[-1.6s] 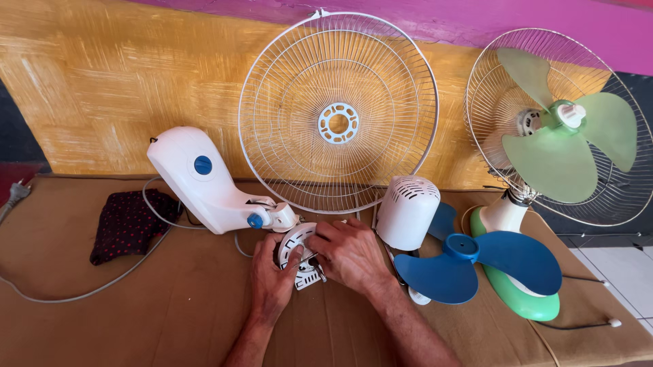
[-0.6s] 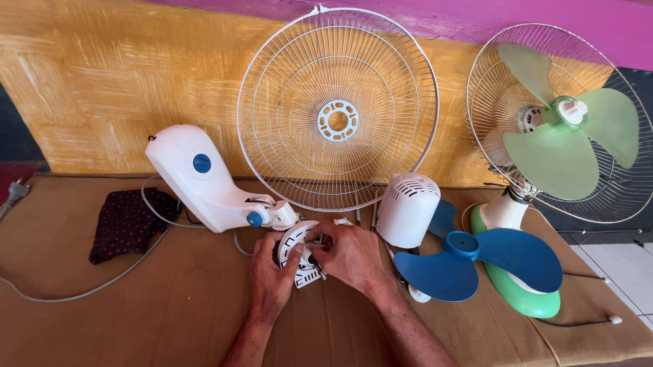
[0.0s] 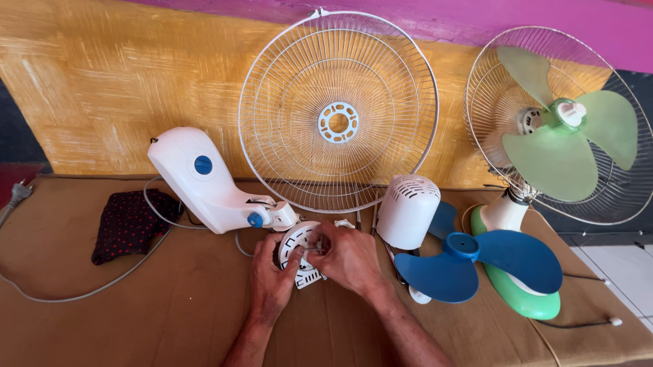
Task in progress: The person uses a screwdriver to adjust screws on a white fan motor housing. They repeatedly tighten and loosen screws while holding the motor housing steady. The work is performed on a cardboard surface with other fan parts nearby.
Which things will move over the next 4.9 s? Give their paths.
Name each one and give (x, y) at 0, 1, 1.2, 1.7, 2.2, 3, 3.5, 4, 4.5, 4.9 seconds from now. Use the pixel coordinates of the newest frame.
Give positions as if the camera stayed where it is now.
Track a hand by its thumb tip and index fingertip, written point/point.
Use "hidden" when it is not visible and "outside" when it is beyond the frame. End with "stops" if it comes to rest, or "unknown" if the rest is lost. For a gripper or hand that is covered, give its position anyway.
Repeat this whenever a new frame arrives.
screwdriver: (315, 249) (324, 247) (324, 251) (323, 253) (329, 245) (330, 233) (339, 231) (334, 253) stops
right hand: (312, 253)/(318, 242) (314, 247)/(318, 236) (314, 250)/(315, 239) (311, 249)/(314, 237) (313, 243)/(319, 241) (311, 243)/(320, 246) (325, 245)/(326, 233) (350, 263)/(339, 252) (341, 263)/(333, 249) (341, 263)/(333, 249)

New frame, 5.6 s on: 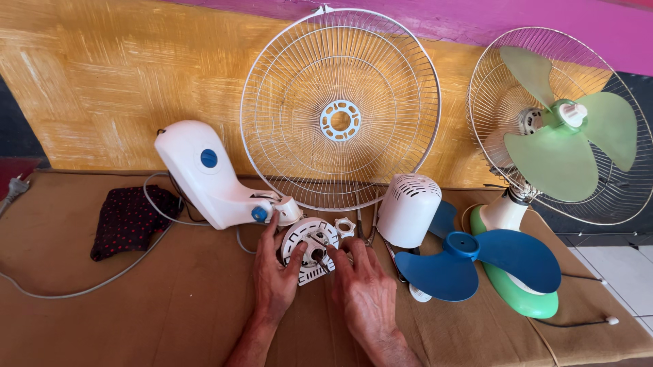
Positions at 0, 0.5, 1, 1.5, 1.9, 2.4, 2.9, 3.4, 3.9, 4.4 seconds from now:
left hand: (304, 244)/(274, 211) (306, 247)/(280, 213) (306, 246)/(280, 212) (306, 246)/(280, 213) (305, 246)/(280, 213) (306, 246)/(280, 212) (306, 247)/(279, 211) (307, 244)/(280, 220) stops

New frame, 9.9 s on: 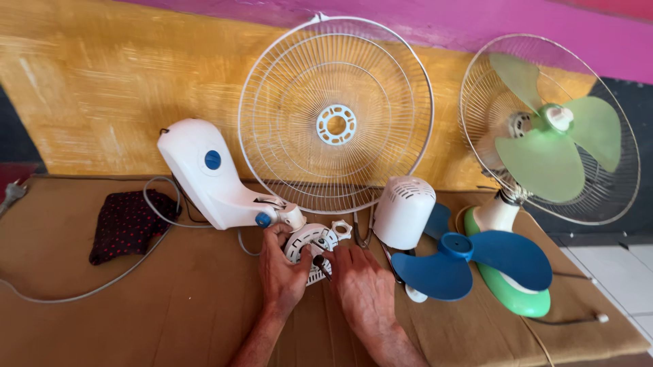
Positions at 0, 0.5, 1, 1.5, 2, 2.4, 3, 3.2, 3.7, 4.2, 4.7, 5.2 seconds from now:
white fan stand with blue knobs: (212, 179) (216, 176) (215, 176) (213, 176) (212, 176) (207, 179) (209, 174) (204, 180) (211, 177) (217, 172) (213, 175) (222, 167)
left hand: (309, 245)/(288, 226) (311, 246)/(291, 224) (311, 244)/(291, 224) (310, 244)/(291, 224) (310, 247)/(290, 225) (310, 248)/(286, 227) (320, 255)/(286, 226) (321, 250)/(282, 227) (323, 244)/(286, 227) (319, 246)/(292, 225) (317, 230)/(278, 224) (314, 230)/(287, 226)
right hand: (328, 256)/(340, 260) (331, 258)/(344, 252) (337, 267)/(342, 256) (330, 250)/(340, 257) (333, 257)/(341, 261) (336, 267)/(336, 252) (334, 261)/(332, 250) (328, 268)/(326, 250) (332, 266)/(327, 245) (336, 260)/(334, 249) (337, 262)/(332, 252) (337, 268)/(331, 253)

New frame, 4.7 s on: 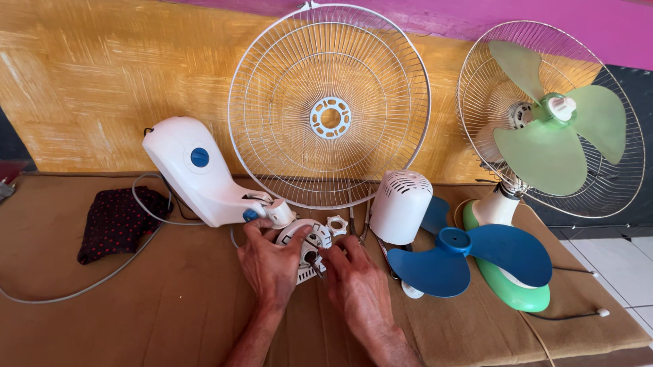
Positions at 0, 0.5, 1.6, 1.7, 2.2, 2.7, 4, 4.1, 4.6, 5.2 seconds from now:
left hand: (309, 230)/(269, 224) (306, 230)/(278, 227) (306, 232)/(280, 237) (306, 232)/(278, 237) (308, 232)/(279, 237) (304, 234)/(280, 235) (300, 235)/(275, 224) (302, 235)/(276, 224) (302, 236)/(277, 231) (302, 236)/(279, 235)

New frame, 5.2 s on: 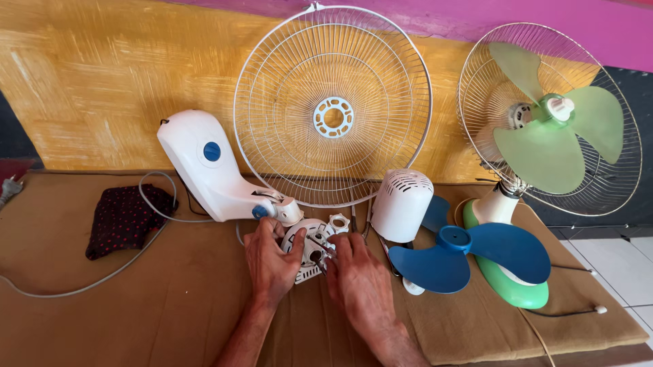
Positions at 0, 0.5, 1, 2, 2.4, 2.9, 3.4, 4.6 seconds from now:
screwdriver: (326, 249) (324, 250) (323, 251) (325, 252) (324, 249) (365, 245) (365, 255) (343, 242)
left hand: (305, 233)/(283, 232) (302, 233)/(283, 234) (302, 235)/(283, 235) (301, 235)/(284, 238) (300, 234)/(282, 239) (301, 234)/(282, 239) (299, 233)/(279, 240) (282, 238)/(279, 229)
right hand: (331, 260)/(336, 248) (332, 266)/(335, 251) (331, 266)/(333, 256) (330, 261)/(337, 259) (330, 253)/(336, 253) (368, 250)/(374, 244) (355, 256)/(361, 243) (344, 248)/(345, 242)

